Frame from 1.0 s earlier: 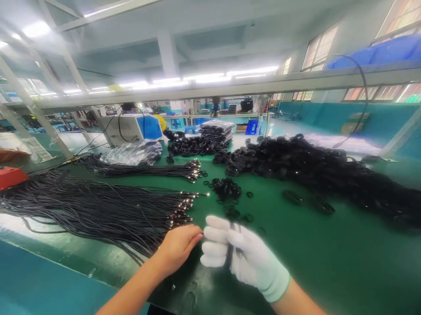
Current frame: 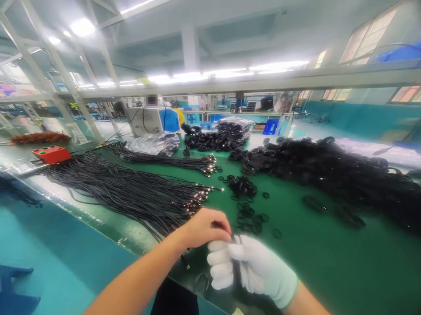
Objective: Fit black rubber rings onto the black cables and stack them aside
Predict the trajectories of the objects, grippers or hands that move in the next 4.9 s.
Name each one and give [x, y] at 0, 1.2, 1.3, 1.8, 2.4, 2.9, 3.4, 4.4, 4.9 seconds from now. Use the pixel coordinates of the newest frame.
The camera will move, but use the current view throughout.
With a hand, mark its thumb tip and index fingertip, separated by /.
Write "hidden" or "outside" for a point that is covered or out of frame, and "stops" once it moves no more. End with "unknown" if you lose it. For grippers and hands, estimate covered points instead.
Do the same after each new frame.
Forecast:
black cable with metal plugs: [236, 261] [236, 258] [238, 260] [233, 251] [236, 251] [241, 264] [235, 259] [233, 244] [233, 247]
left hand: [231, 236]/[230, 237] [233, 233]/[228, 236] [231, 235]/[227, 239] [223, 233]/[227, 236] [224, 247]/[231, 243] [231, 254]/[247, 247] [227, 242]/[242, 244] [226, 234]/[229, 228] [222, 232]/[229, 236]
right hand: [232, 254]/[228, 250] [232, 246]/[221, 245] [233, 245]/[222, 248] [229, 245]/[223, 252] [232, 266]/[225, 286] [238, 286]/[236, 312] [257, 243]/[242, 237] [224, 244]/[218, 245] [222, 248]/[217, 247]

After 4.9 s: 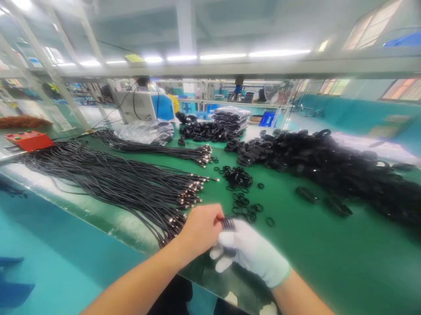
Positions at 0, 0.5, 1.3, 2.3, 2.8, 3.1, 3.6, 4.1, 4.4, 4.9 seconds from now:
black cable with metal plugs: [228, 236] [268, 206] [262, 206] [249, 210] [232, 222] [239, 221] [242, 215] [236, 218] [230, 214] [230, 215]
black rubber ring: hidden [235, 209] [225, 209] [228, 220] [236, 238] [229, 222] [238, 212] [233, 217] hidden hidden
left hand: [217, 223]/[225, 225] [231, 209]/[235, 210] [230, 211]/[226, 213] [223, 239]/[230, 226] [232, 244]/[233, 220] [221, 223]/[222, 232] [227, 206]/[234, 195] [234, 212]/[238, 204] [224, 204]/[233, 194] [221, 208]/[229, 202]
right hand: [217, 239]/[212, 237] [264, 198]/[257, 195] [253, 202]/[248, 195] [234, 223]/[234, 206] unknown

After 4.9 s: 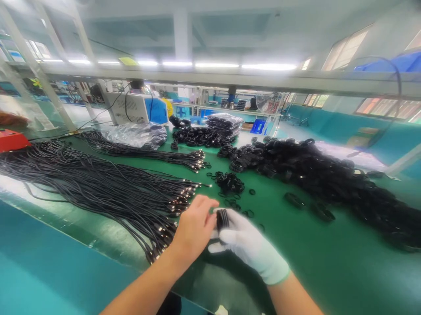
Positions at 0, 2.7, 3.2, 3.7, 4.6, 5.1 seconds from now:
black cable with metal plugs: hidden hidden [105, 195] [121, 173] [165, 221] [201, 230]
left hand: [214, 216]/[222, 210] [137, 191]/[137, 186] [103, 199]/[107, 203] [113, 167]/[122, 167] [160, 223]/[164, 221] [193, 210]/[198, 209]

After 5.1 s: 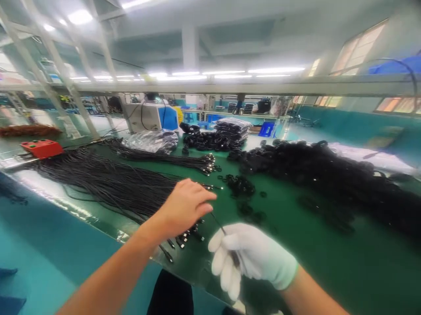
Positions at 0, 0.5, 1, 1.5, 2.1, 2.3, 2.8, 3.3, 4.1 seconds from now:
black cable with metal plugs: [219, 225] [244, 227] [246, 217] [249, 240] [258, 225] [249, 239] [252, 229] [242, 240] [248, 227]
left hand: [210, 207]/[215, 206] [241, 217]/[242, 224] [219, 220]/[221, 223] [240, 216]/[238, 221] [221, 234]/[220, 241] [242, 241]/[234, 243] [216, 224]/[218, 230] [237, 245]/[231, 244] [215, 230]/[216, 235]
right hand: [224, 240]/[212, 247] [239, 239]/[218, 249] [294, 195]/[290, 205] [253, 223]/[231, 228] [264, 201]/[251, 200] [248, 224]/[232, 223] [261, 213]/[240, 206] [239, 222]/[228, 221] [251, 209]/[238, 202]

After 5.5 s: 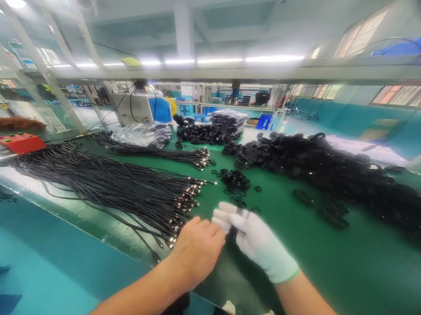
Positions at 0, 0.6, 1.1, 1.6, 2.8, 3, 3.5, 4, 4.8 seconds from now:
black cable with metal plugs: [235, 227] [222, 255] [220, 255] [217, 246] [220, 271] [217, 262] [229, 250] [229, 238] [228, 237]
left hand: [220, 236]/[215, 244] [218, 229]/[212, 235] [212, 230]/[217, 233] [206, 239]/[213, 234] [216, 255]/[233, 249] [216, 252]/[232, 252] [215, 240]/[233, 240] [219, 223]/[226, 221] [221, 226]/[221, 225]
right hand: [230, 214]/[223, 206] [217, 245]/[205, 245] [218, 249]/[208, 247] [211, 261]/[197, 270] [206, 307]/outside [204, 283]/[192, 312] [226, 271]/[217, 228] [225, 242]/[212, 235] [215, 244]/[213, 243]

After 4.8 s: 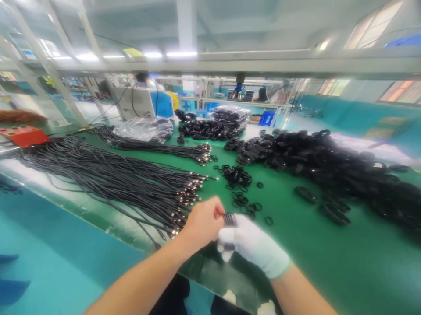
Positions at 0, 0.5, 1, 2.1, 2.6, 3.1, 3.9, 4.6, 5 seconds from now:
black cable with metal plugs: [230, 230] [232, 224] [231, 233] [249, 211] [251, 217] [233, 221] [247, 218] [238, 219] [232, 210]
black rubber ring: hidden hidden hidden [233, 215] [233, 228] [239, 231] [241, 216] hidden hidden
left hand: [223, 220]/[223, 219] [223, 238]/[222, 229] [218, 220]/[232, 219] [235, 211]/[231, 215] [222, 233]/[222, 233] [235, 245]/[242, 217] [234, 208]/[234, 203] [231, 212]/[242, 200] [230, 196]/[231, 200]
right hand: [217, 236]/[214, 236] [226, 218]/[220, 219] [218, 241]/[214, 236] [239, 207]/[239, 201] [245, 236]/[236, 217] [227, 238]/[224, 207] [239, 236]/[231, 208] [242, 202]/[226, 214] [232, 217]/[227, 199]

